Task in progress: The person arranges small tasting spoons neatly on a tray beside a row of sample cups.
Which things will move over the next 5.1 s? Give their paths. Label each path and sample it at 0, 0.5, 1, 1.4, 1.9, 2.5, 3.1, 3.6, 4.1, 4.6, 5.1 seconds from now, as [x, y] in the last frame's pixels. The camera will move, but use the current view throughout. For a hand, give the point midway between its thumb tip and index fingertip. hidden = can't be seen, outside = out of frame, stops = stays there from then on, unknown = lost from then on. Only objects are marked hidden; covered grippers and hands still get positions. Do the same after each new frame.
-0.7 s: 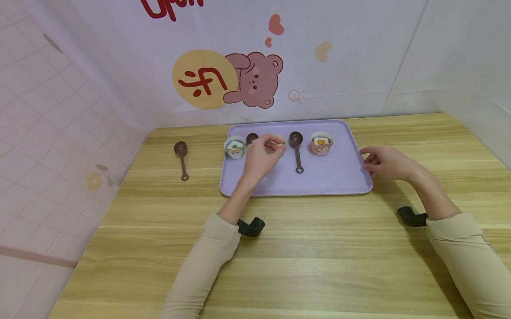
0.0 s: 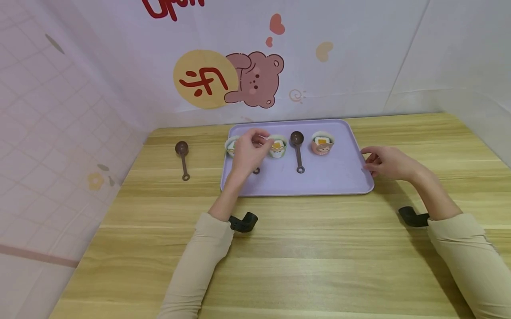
left hand: [271, 138] [256, 130] [241, 126] [230, 125] [213, 124] [196, 129] [185, 138] [176, 146] [177, 156] [180, 162] [183, 166]

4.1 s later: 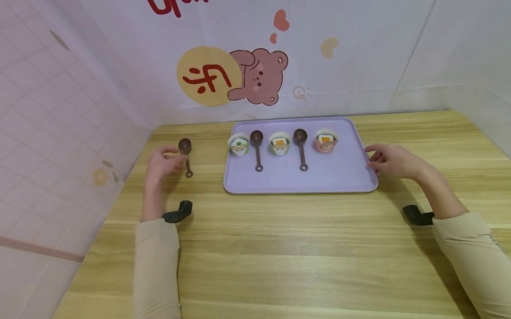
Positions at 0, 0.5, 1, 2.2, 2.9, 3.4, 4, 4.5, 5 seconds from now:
brown plastic spoon: [187, 155] [187, 155] [187, 155] [190, 155] [191, 147] [193, 140] [199, 133] [209, 130] [223, 127]
left hand: [181, 153] [184, 160] [187, 163] [189, 163] [190, 156] [194, 149] [201, 141] [211, 139] [225, 136]

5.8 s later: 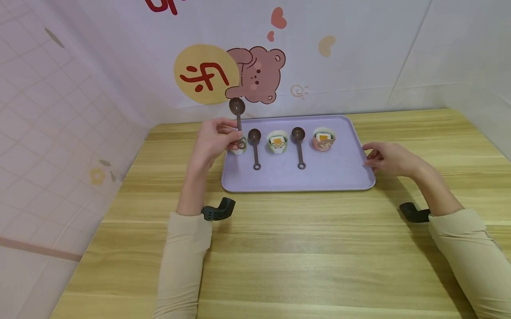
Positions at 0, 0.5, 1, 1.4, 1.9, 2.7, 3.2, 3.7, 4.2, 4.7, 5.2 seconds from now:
brown plastic spoon: [239, 121] [251, 119] [266, 117] [276, 118] [286, 118] [307, 119] [322, 122] [330, 125] [338, 130] [346, 135] [349, 139]
left hand: [241, 130] [254, 129] [268, 128] [279, 128] [290, 128] [311, 130] [326, 133] [334, 136] [343, 140] [350, 144] [353, 146]

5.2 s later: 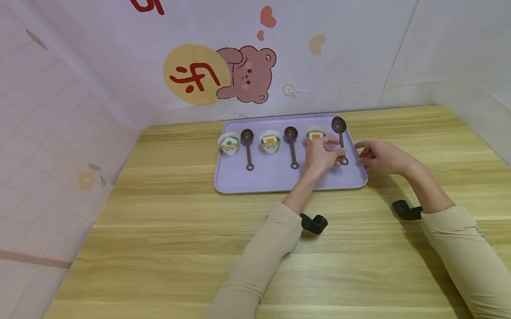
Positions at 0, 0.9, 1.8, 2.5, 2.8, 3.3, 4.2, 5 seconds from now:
left hand: [345, 145] [346, 150] [343, 150] [342, 151] [343, 152] [345, 152] [355, 152] unknown

